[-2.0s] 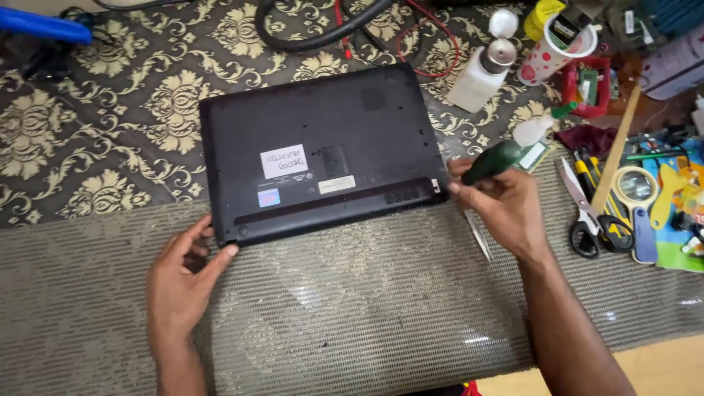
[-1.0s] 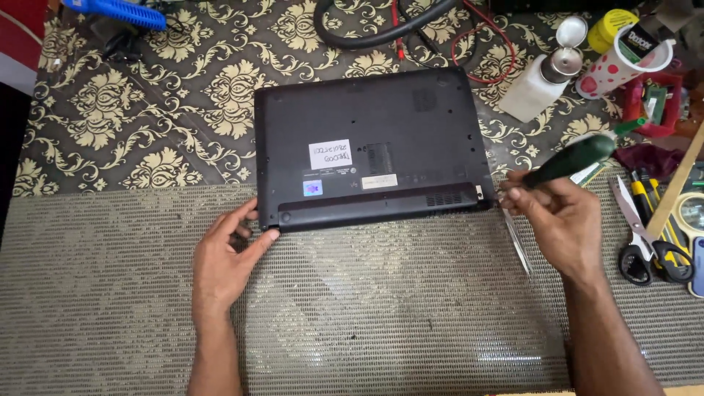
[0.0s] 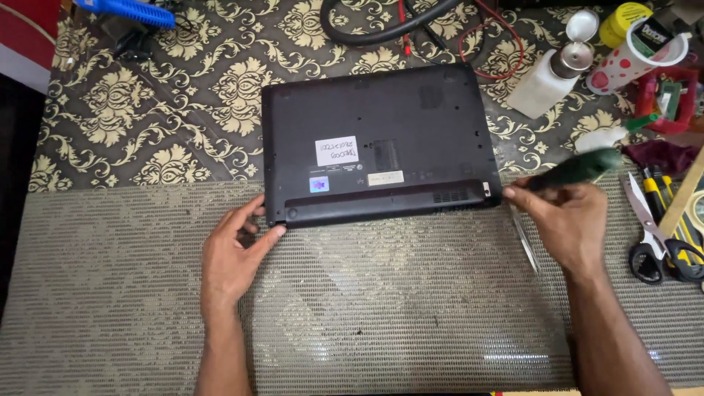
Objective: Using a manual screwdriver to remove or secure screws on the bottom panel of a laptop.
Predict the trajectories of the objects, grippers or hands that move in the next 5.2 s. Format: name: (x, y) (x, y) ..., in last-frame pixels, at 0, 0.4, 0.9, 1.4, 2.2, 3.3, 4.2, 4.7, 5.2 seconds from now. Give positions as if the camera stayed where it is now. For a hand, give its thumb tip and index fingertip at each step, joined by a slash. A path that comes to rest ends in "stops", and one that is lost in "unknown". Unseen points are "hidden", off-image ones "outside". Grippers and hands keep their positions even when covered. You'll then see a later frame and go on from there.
green-handled screwdriver: (565, 174) (569, 166) (574, 165) (566, 176) (585, 177) (563, 166) (507, 232) (486, 256) (468, 249)
left hand: (280, 235)/(259, 197) (279, 236)/(260, 199) (279, 236)/(260, 198) (279, 235)/(260, 198) (279, 235)/(258, 197) (279, 236)/(258, 198) (359, 278)/(360, 257) (386, 291)/(382, 277) (383, 288)/(379, 275)
right hand: (509, 191)/(518, 189) (517, 191)/(518, 177) (516, 187)/(526, 194) (516, 192)/(517, 189) (525, 193)/(521, 181) (514, 192)/(517, 194) (456, 256)/(466, 228) (439, 273)/(444, 238) (458, 261)/(464, 214)

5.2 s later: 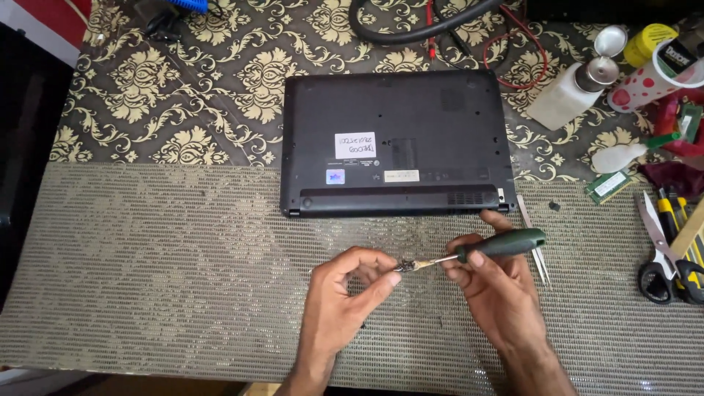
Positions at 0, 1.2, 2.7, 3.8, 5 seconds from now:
green-handled screwdriver: (484, 249) (474, 278) (473, 245) (459, 225) (295, 153)
left hand: (397, 281)/(393, 268) (399, 272)/(390, 260) (372, 268)/(371, 257) (372, 259)/(370, 246) (292, 226)/(275, 197)
right hand: (473, 260)/(483, 215) (446, 284)/(459, 268) (454, 255)/(484, 216) (453, 240)/(492, 189) (282, 194)/(276, 152)

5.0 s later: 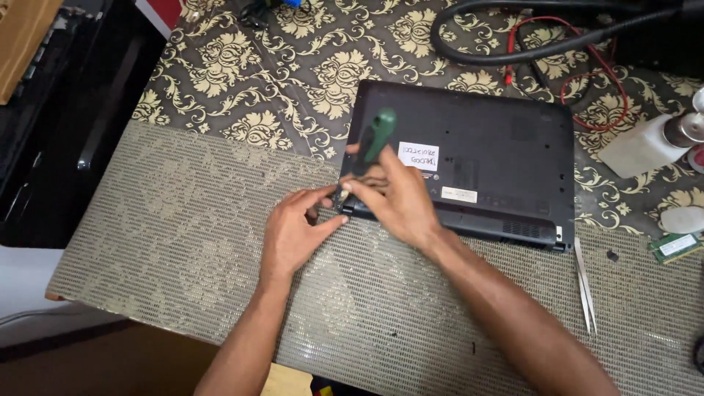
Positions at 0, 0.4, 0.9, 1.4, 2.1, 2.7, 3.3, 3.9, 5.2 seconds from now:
green-handled screwdriver: (368, 152) (338, 172) (310, 189) (329, 179) (335, 164) (336, 174) (329, 176) (328, 174) (316, 187)
left hand: (344, 221)/(334, 190) (339, 222)/(329, 194) (336, 219)/(319, 222) (338, 223)/(324, 210) (340, 224)/(327, 197) (340, 223)/(327, 199) (337, 225)/(325, 201) (336, 222)/(323, 203) (337, 222)/(320, 217)
right hand: (347, 188)/(351, 148) (328, 204)/(338, 186) (330, 213)/(327, 204) (328, 209)/(338, 197) (340, 201)/(343, 198) (338, 202)/(344, 205) (336, 204)/(342, 198) (335, 207)/(338, 203) (336, 209)/(341, 205)

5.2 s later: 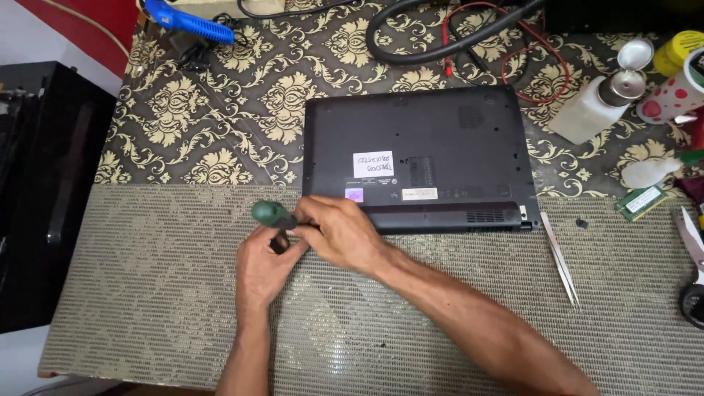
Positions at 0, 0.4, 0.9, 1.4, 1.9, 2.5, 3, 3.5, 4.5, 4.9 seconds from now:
green-handled screwdriver: (276, 217) (288, 213) (290, 215) (282, 213) (436, 167) (471, 192) (461, 199) stops
left hand: (309, 244)/(293, 242) (309, 241)/(292, 238) (309, 242)/(292, 240) (311, 243)/(296, 237) (319, 241)/(314, 213) (384, 240)/(385, 228) (384, 242)/(385, 233) (387, 244)/(386, 233) (382, 234)/(383, 225) (384, 233)/(384, 221)
right hand: (300, 234)/(305, 229) (296, 238)/(301, 225) (298, 238)/(302, 229) (300, 232)/(303, 228) (398, 194)/(398, 155) (457, 205)/(450, 172) (459, 207)/(480, 156) (454, 211)/(479, 163) (465, 205)/(519, 158) (462, 205)/(511, 164)

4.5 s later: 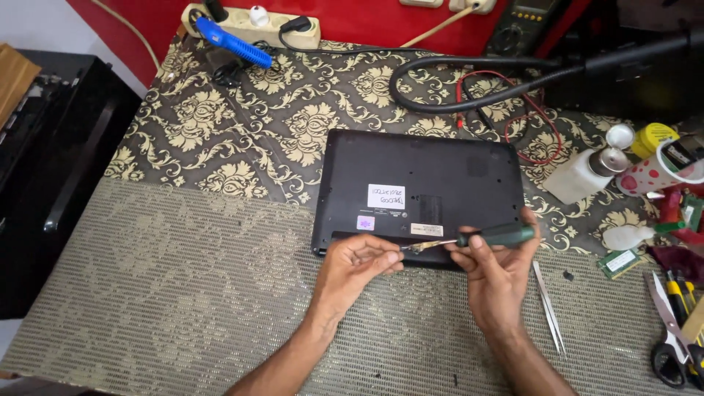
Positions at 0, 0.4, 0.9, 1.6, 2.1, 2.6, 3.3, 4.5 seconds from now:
green-handled screwdriver: (476, 238) (472, 240) (468, 241) (504, 226) (592, 114) (570, 110) (532, 100) (550, 103)
left hand: (395, 261)/(397, 252) (397, 260)/(397, 249) (388, 254)/(388, 242) (386, 253)/(384, 227) (330, 220)/(323, 193) stops
right hand: (474, 243)/(523, 208) (471, 243)/(515, 212) (449, 252)/(465, 215) (465, 232)/(469, 210) (551, 126)/(558, 115) (536, 128)/(549, 116) (511, 124)/(525, 126) (521, 126)/(529, 128)

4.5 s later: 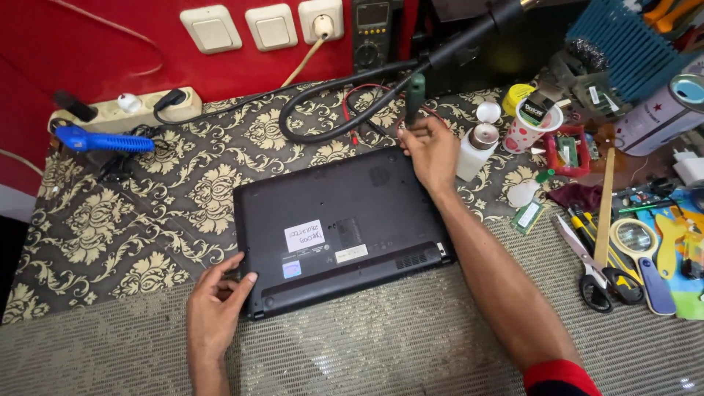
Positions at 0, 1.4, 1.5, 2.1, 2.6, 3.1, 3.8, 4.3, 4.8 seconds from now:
green-handled screwdriver: (414, 103) (420, 100) (415, 105) (413, 105) (417, 107) (413, 105) (420, 103) (419, 102) (443, 167)
left hand: (250, 280)/(239, 256) (251, 281)/(239, 257) (251, 282)/(239, 256) (251, 281)/(238, 255) (251, 280)/(239, 256) (251, 281)/(239, 256) (251, 280)/(239, 256) (250, 281)/(240, 256) (277, 286)/(278, 270)
right hand: (399, 130)/(406, 129) (408, 133)/(405, 123) (404, 134)/(405, 130) (405, 135)/(402, 127) (408, 135)/(403, 127) (407, 135)/(402, 126) (403, 131)/(406, 128) (405, 132)/(409, 134) (403, 190)/(414, 164)

